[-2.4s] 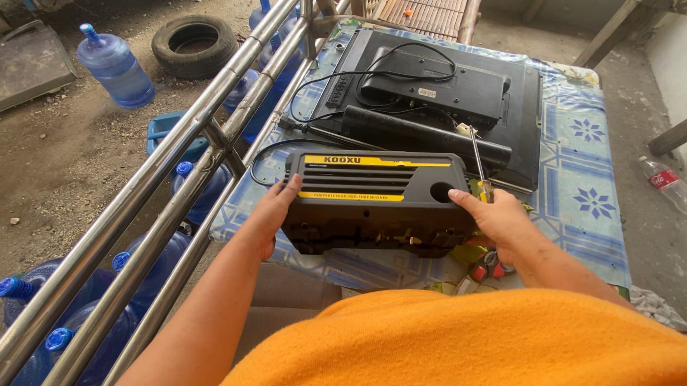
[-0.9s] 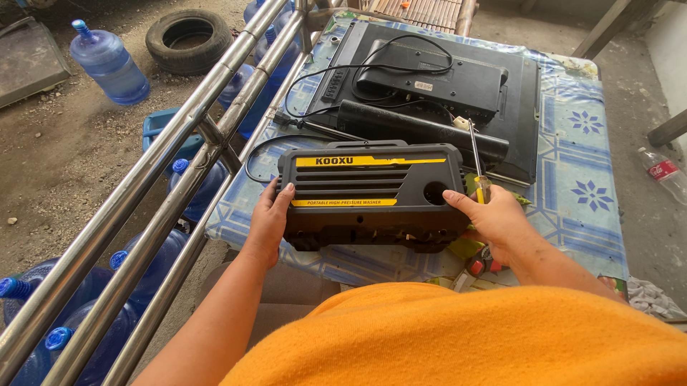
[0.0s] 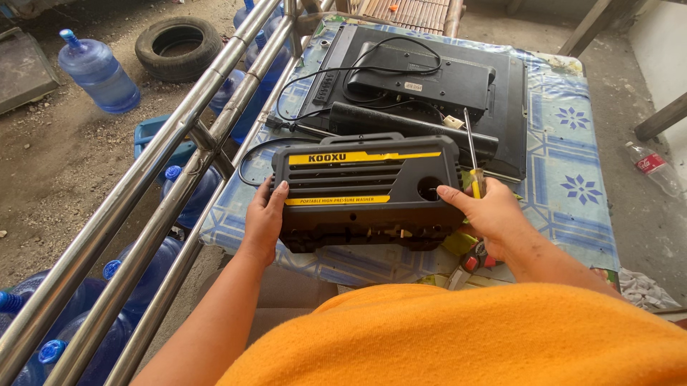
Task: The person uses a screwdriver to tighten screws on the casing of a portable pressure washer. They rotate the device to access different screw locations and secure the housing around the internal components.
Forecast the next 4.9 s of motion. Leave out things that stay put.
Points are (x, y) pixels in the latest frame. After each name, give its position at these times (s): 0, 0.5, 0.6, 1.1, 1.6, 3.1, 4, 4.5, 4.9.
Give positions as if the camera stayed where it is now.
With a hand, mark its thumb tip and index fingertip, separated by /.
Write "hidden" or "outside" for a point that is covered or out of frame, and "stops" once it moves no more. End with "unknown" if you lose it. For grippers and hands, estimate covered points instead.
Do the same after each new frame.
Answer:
black and yellow pressure washer cover: (367, 184) (365, 183) (364, 184) (368, 196) (368, 196) (367, 195) (365, 205) stops
yellow-handled screwdriver: (474, 168) (472, 164) (472, 165) (473, 178) (467, 180) (471, 177) (464, 190) (459, 184) (458, 183)
left hand: (283, 185)/(279, 177) (282, 187)/(275, 176) (281, 190)/(276, 179) (287, 195)/(282, 186) (288, 193)/(282, 184) (284, 197)/(276, 185) (290, 191)/(278, 187) (290, 193)/(276, 189) (287, 193)/(280, 196)
right hand: (442, 189)/(458, 191) (441, 186)/(455, 184) (440, 187)/(452, 187) (442, 193)/(458, 203) (440, 197)/(454, 203) (438, 198)/(456, 200) (438, 212)/(459, 219) (436, 206)/(457, 208) (436, 203)/(458, 209)

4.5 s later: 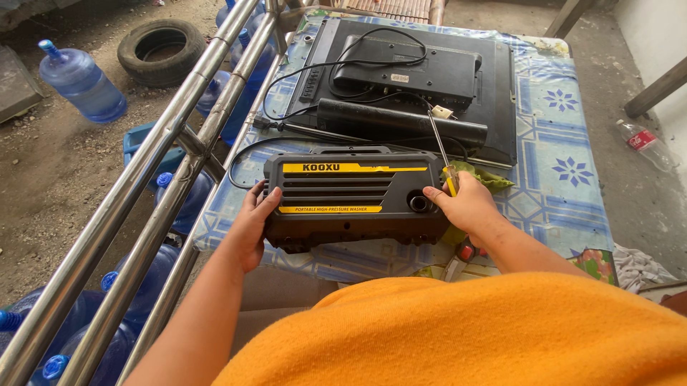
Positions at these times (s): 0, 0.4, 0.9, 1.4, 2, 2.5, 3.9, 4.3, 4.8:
black and yellow pressure washer cover: (355, 194) (354, 193) (354, 184) (355, 187) (357, 189) (358, 185) (277, 108) (284, 116) (303, 128)
black pressure washer body with motor: (357, 235) (356, 233) (357, 226) (357, 228) (359, 229) (361, 224) (359, 192) stops
yellow-handled screwdriver: (447, 167) (446, 166) (441, 146) (442, 147) (455, 174) (461, 169) (414, 164) (406, 135) (422, 139)
left hand: (277, 188)/(263, 184) (274, 188)/(268, 192) (276, 179)/(277, 188) (275, 178)/(273, 190) (274, 181)/(270, 186) (277, 181)/(265, 187) (221, 183)/(238, 171) (225, 182)/(244, 172) (227, 182)/(246, 174)
right hand: (425, 191)/(446, 191) (424, 188)/(447, 193) (423, 173)/(446, 171) (423, 177)/(447, 171) (429, 231)/(451, 193) (436, 218)/(458, 195) (410, 200)/(423, 174) (405, 171)/(414, 155) (404, 179)/(421, 160)

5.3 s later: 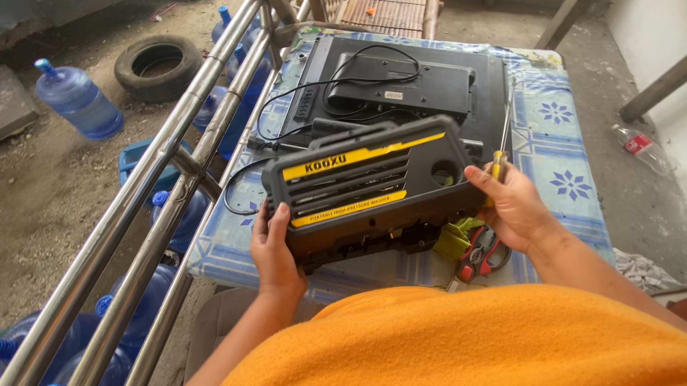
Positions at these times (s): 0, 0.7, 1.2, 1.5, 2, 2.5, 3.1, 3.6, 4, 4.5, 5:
black and yellow pressure washer cover: (370, 188) (347, 197) (348, 203) (349, 203) (352, 205) (351, 201) stops
yellow-handled screwdriver: (500, 153) (458, 162) (457, 171) (457, 172) (460, 172) (460, 167) (459, 163) (456, 166) (455, 167) (452, 161) (437, 156)
left hand: (280, 209)/(272, 197) (265, 209)/(264, 206) (273, 218)/(256, 216) (275, 219)/(258, 216) (282, 213)/(261, 213) (283, 210)/(263, 210) (288, 217)/(264, 211) stops
right hand: (473, 165)/(476, 168) (432, 178)/(443, 186) (432, 191)/(438, 191) (431, 197)/(444, 193) (432, 197)/(449, 193) (434, 192)/(449, 186) (433, 190)/(444, 179) (430, 190)/(447, 187) (429, 188)/(446, 188) (428, 184)/(448, 185) (421, 188)/(437, 177)

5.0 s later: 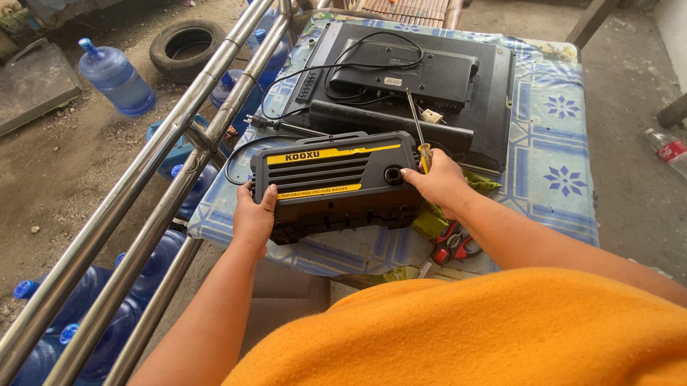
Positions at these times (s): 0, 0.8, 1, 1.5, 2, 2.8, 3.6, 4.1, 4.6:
black and yellow pressure washer cover: (337, 178) (338, 181) (337, 180) (336, 180) (341, 180) (337, 189) (342, 201) (333, 195) (334, 188)
black pressure washer body with motor: (343, 218) (328, 222) (327, 220) (328, 219) (330, 219) (339, 226) (353, 154) (335, 228) (335, 219)
yellow-handled screwdriver: (422, 144) (428, 147) (431, 147) (432, 152) (438, 150) (434, 151) (448, 169) (431, 157) (439, 151)
left hand: (274, 187)/(254, 182) (398, 235)/(388, 174) (398, 239)/(384, 179) (400, 225)/(383, 179) (407, 228)/(384, 179) (316, 124)/(309, 143) (329, 151)/(331, 150) (322, 145)/(324, 154) (325, 147)/(325, 146)
right hand: (403, 173)/(421, 165) (404, 176)/(421, 168) (406, 174)/(422, 169) (408, 177)/(421, 172) (413, 178)/(419, 168) (416, 180)/(420, 171) (420, 199)/(425, 183) (411, 181)/(424, 179) (413, 172)/(432, 175)

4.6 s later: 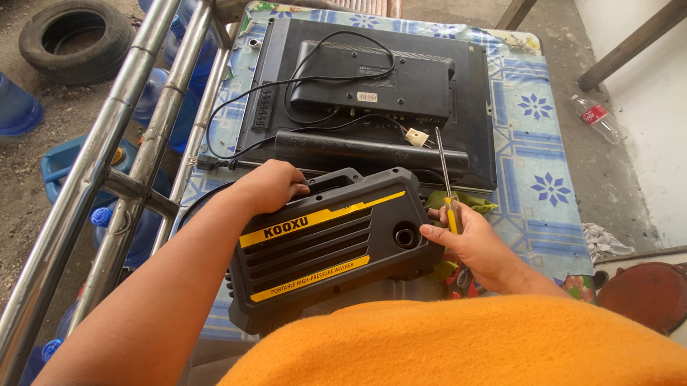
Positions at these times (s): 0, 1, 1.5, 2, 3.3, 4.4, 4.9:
black and yellow pressure washer cover: (330, 247) (329, 242) (334, 239) (334, 222) (326, 227) (322, 229) (319, 233)
black pressure washer body with motor: (338, 286) (339, 283) (347, 285) (349, 270) (340, 276) (337, 278) (334, 279)
yellow-handled screwdriver: (449, 196) (435, 196) (439, 193) (432, 185) (435, 184) (355, 278) (286, 320)
left hand: (307, 193)/(305, 189) (303, 193)/(302, 183) (253, 172)/(244, 173) (224, 252)/(239, 239) (256, 252)/(219, 231) (262, 259)/(215, 243) (258, 257)/(216, 244)
right hand: (424, 226)/(441, 221) (416, 225)/(427, 223) (423, 221)/(428, 215) (415, 210)/(421, 208) (415, 203)/(421, 205) (366, 295)/(364, 266) (274, 330)/(287, 298)

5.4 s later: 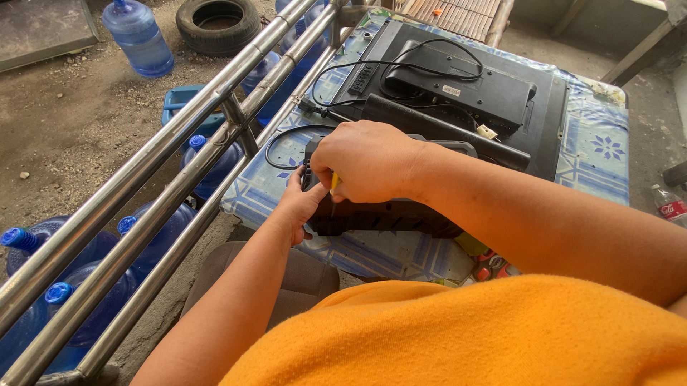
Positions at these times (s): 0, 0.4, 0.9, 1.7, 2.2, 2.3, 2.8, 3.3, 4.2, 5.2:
black and yellow pressure washer cover: (381, 204) (379, 204) (385, 193) (382, 201) (364, 203) (383, 194) (385, 194) (381, 195) (370, 199) (375, 204)
left hand: (333, 176)/(300, 165) (328, 182)/(326, 171) (336, 208)/(340, 202) (337, 216)/(341, 206) (341, 214)/(342, 205) (340, 212)/(342, 205) (339, 215)/(341, 206) (327, 232)/(330, 185) (326, 218)/(327, 186) (331, 213)/(331, 204)
right hand: (339, 202)/(330, 186) (321, 177)/(336, 159) (342, 183)/(332, 173) (327, 179)/(360, 168) (352, 179)/(360, 169) (349, 195)/(369, 168) (346, 208)/(354, 165) (361, 177)/(345, 170) (325, 164)/(345, 161) (340, 183)/(361, 172)

